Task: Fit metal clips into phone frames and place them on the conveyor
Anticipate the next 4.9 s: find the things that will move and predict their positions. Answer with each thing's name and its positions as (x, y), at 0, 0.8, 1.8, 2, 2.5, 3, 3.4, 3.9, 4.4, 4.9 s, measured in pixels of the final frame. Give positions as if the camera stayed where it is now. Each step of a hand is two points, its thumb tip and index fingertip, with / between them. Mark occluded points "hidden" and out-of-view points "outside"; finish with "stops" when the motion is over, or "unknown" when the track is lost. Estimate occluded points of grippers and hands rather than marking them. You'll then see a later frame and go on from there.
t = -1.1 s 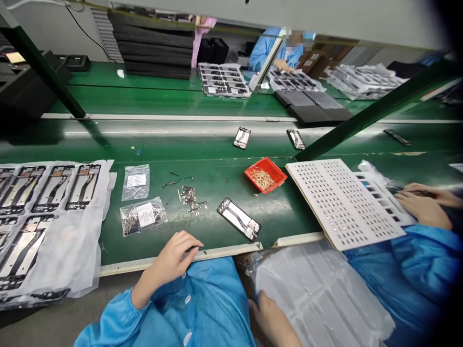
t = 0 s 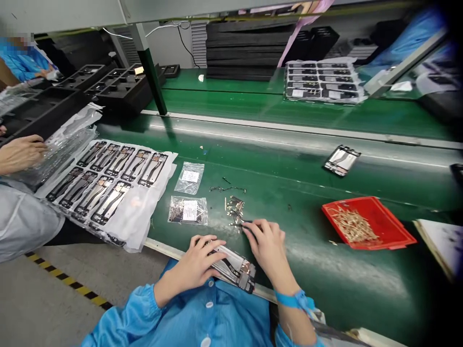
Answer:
thin black flex strip with metal clip: (239, 223) (230, 227) (233, 228) (220, 219) (244, 249) (246, 257) (249, 252) (250, 259) (252, 255) (246, 264)
left hand: (219, 273)/(228, 257) (222, 221)/(222, 236) (231, 229)/(237, 225) (221, 216)/(227, 216) (252, 253)/(247, 261) (252, 263)/(242, 272) (256, 256)/(252, 262) (246, 264)/(247, 274) (259, 264)/(256, 252) (234, 281)/(240, 245)
right hand: (245, 232)/(242, 228) (242, 230)/(238, 240) (240, 232)/(236, 235) (326, 233)/(320, 229) (302, 263)/(294, 252) (250, 261)/(248, 260) (313, 251)/(304, 240) (261, 259)/(255, 258) (283, 263)/(276, 254) (249, 261)/(249, 268)

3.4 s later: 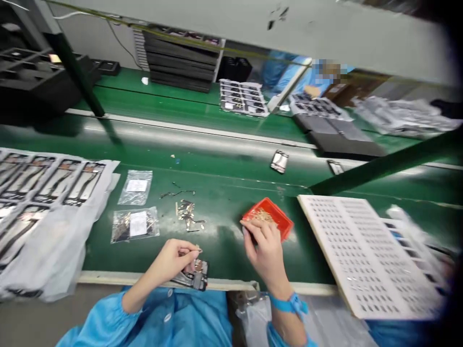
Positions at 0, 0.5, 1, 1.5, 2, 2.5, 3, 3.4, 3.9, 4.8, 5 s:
black phone frame: (187, 274) (187, 274) (184, 274) (187, 272) (188, 273) (187, 272) (190, 272) (193, 271) (192, 272) (187, 258) (187, 259)
thin black flex strip with metal clip: (198, 251) (200, 257) (200, 253) (197, 262) (197, 262) (197, 262) hidden hidden hidden hidden hidden
left hand: (202, 253)/(201, 259) (196, 263)/(198, 273) (204, 260)/(205, 249) (187, 284)/(190, 247) (181, 284)/(187, 247) (181, 286)/(187, 249) (183, 286)/(180, 270) (189, 290)/(187, 253) (187, 292)/(189, 245) (173, 254)/(172, 265) (174, 254)/(175, 261)
right hand: (242, 235)/(235, 228) (207, 254)/(203, 255) (224, 252)/(217, 246) (199, 259)/(201, 265) (198, 259)/(200, 265) (198, 260)/(199, 265) (198, 263)/(198, 258) (202, 258)/(202, 257) (203, 257)/(203, 248) (199, 259)/(197, 261) (199, 261)/(195, 264)

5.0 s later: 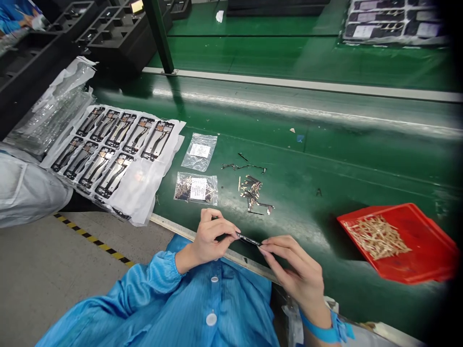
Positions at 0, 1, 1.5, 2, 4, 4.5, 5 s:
black phone frame: (247, 240) (250, 247) (250, 250) (248, 248) hidden hidden (339, 62)
black phone frame: (158, 140) (158, 140) (158, 140) (158, 140) (149, 138) (217, 108) (242, 145)
left hand: (235, 232)/(236, 239) (245, 239)/(234, 243) (244, 240)/(233, 245) (238, 236)/(237, 236) (160, 141)/(152, 137) (216, 131)/(215, 111) (242, 156)/(256, 136)
right hand: (265, 251)/(262, 252) (257, 252)/(256, 240) (260, 253)/(260, 247) (258, 245)/(258, 243) unknown

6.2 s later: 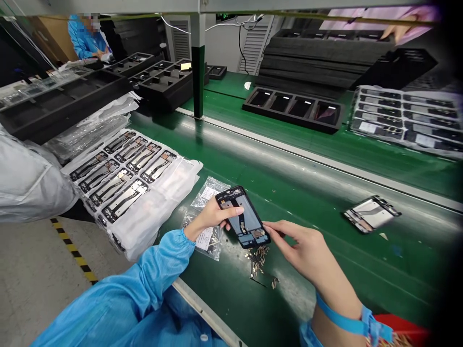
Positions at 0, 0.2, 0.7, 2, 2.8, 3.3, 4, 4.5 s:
black phone frame: (242, 217) (240, 218) (238, 218) (236, 208) (235, 205) (239, 212) (237, 210) (237, 214)
thin black flex strip with metal clip: hidden hidden hidden hidden (256, 212) (259, 220) (257, 219) (257, 227)
left hand: (245, 210)/(236, 214) (245, 215)/(235, 217) (244, 214)/(233, 218) (237, 200)/(230, 205) (243, 202)/(234, 211) (242, 204)/(235, 208) (240, 204)/(232, 208) (242, 210)/(234, 211)
right hand: (269, 229)/(261, 228) (263, 231)/(257, 232) (259, 232)/(257, 238) (264, 220)/(258, 217) (261, 217)/(257, 215) (259, 227)/(260, 226) (258, 224)/(258, 221) (256, 229)/(260, 231)

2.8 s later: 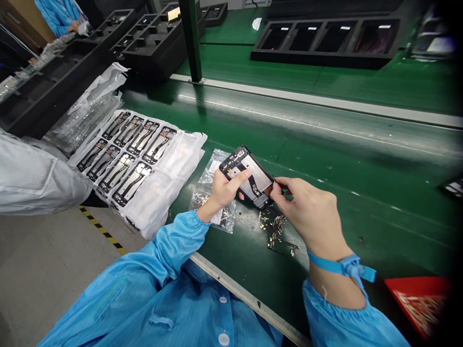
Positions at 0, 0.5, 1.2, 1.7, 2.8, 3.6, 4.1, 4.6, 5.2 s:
black phone frame: (247, 176) (251, 183) (249, 180) (250, 185) (247, 183) (246, 180) (292, 219) (342, 233) (339, 226)
thin black flex strip with metal clip: (273, 180) (277, 189) (274, 189) (274, 197) (273, 192) (277, 186) (330, 200) (416, 205) (390, 195)
left hand: (256, 170)/(246, 183) (255, 173)/(247, 180) (253, 172)/(244, 180) (255, 180)/(246, 183) (250, 177)/(244, 182) (246, 173)/(240, 181) (275, 177)/(324, 207) unknown
right hand: (280, 186)/(274, 185) (278, 196)/(278, 195) (276, 194)/(276, 191) (274, 199)/(278, 202) (273, 199)/(277, 198) (276, 191)/(281, 191) (348, 202)/(346, 206) (454, 211)/(449, 215) (431, 203)/(419, 214)

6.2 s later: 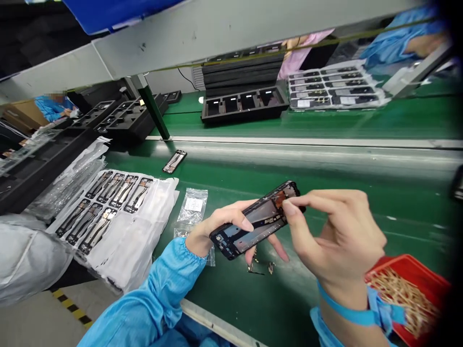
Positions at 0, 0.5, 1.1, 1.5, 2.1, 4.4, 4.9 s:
thin black flex strip with metal clip: (284, 200) (272, 205) (272, 193) (267, 189) (272, 193) hidden hidden
left hand: (249, 227)/(282, 216) (252, 241)/(291, 213) (272, 239)/(301, 208) (259, 233)/(291, 202) (264, 248)/(296, 206) unknown
right hand: (285, 204)/(293, 200) (282, 204)/(285, 206) (286, 200)/(286, 203) (287, 200)/(283, 196) (281, 203)/(285, 203) unknown

